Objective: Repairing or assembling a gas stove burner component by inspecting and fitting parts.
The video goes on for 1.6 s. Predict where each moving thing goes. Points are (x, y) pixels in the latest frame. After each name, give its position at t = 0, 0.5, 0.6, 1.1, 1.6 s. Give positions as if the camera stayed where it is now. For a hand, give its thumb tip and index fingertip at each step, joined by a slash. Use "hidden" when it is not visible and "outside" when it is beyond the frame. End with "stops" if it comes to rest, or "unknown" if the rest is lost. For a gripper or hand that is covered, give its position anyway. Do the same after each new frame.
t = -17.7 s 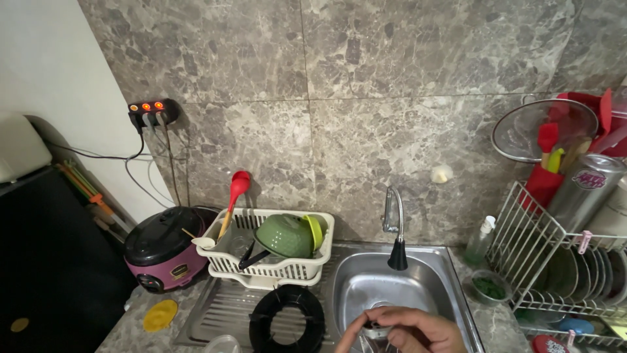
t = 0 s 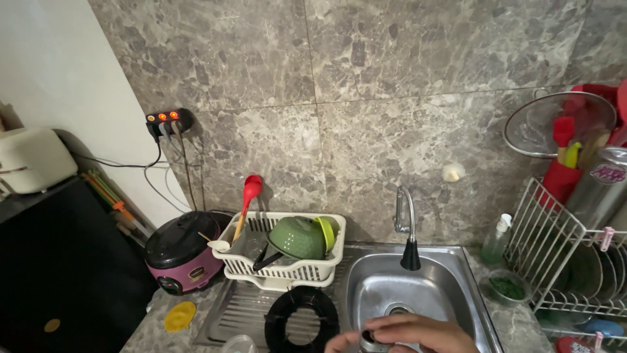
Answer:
right hand: outside/(377, 335) outside/(385, 342) outside/(386, 341) outside/(384, 336) (401, 348)/(384, 336)

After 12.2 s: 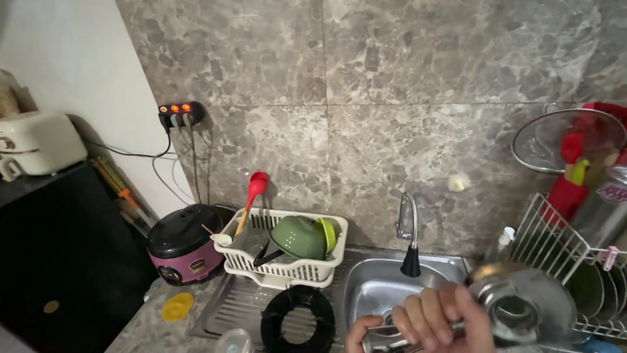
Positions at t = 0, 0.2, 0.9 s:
right hand: (463, 292)/(454, 318) (447, 314)/(444, 338) (451, 293)/(448, 321)

